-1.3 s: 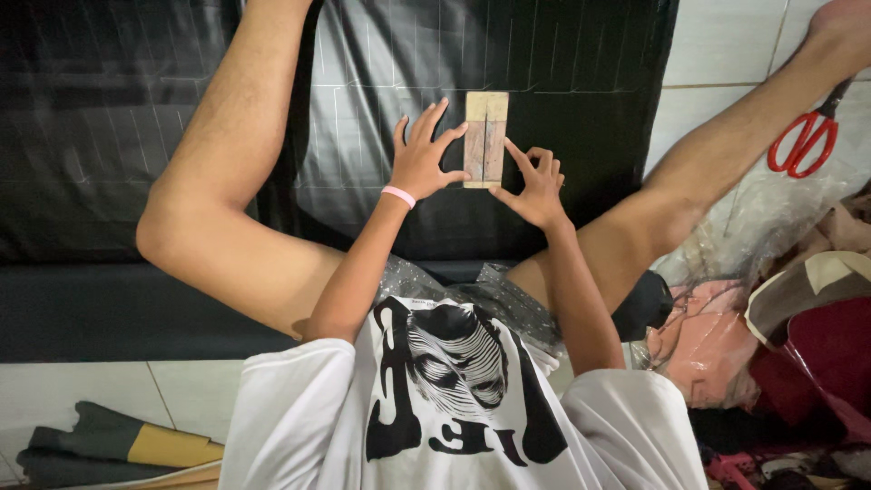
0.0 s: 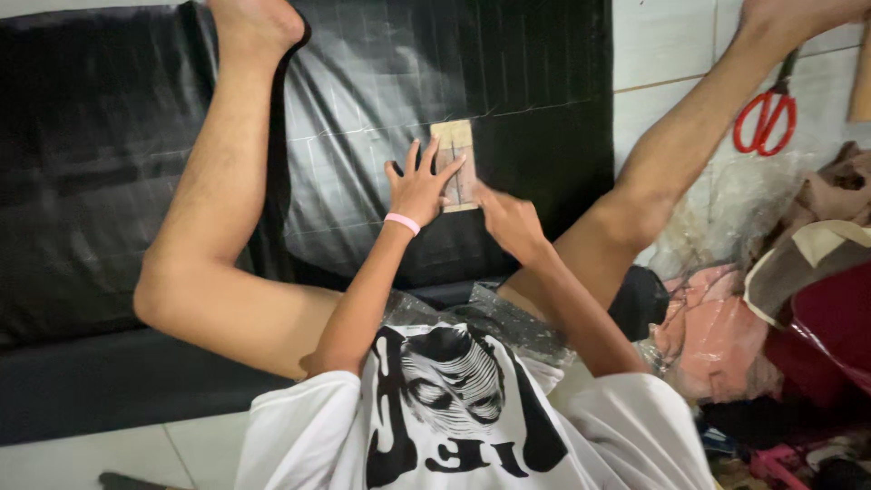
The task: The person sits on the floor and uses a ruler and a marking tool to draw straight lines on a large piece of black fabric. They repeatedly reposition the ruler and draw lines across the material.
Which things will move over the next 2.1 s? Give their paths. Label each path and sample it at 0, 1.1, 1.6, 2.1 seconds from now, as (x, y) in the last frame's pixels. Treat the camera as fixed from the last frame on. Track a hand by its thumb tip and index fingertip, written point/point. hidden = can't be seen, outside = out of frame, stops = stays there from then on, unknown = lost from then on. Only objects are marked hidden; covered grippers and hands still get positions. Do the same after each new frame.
rectangular cardboard ruler template: (455, 165) (458, 160) (493, 159) (493, 159)
left hand: (445, 204)/(462, 159) (456, 201)/(445, 137) (479, 193)/(473, 140) (479, 195)/(475, 146)
right hand: (489, 200)/(476, 186) (511, 170)/(503, 171) (502, 207)/(513, 148) (502, 208)/(514, 153)

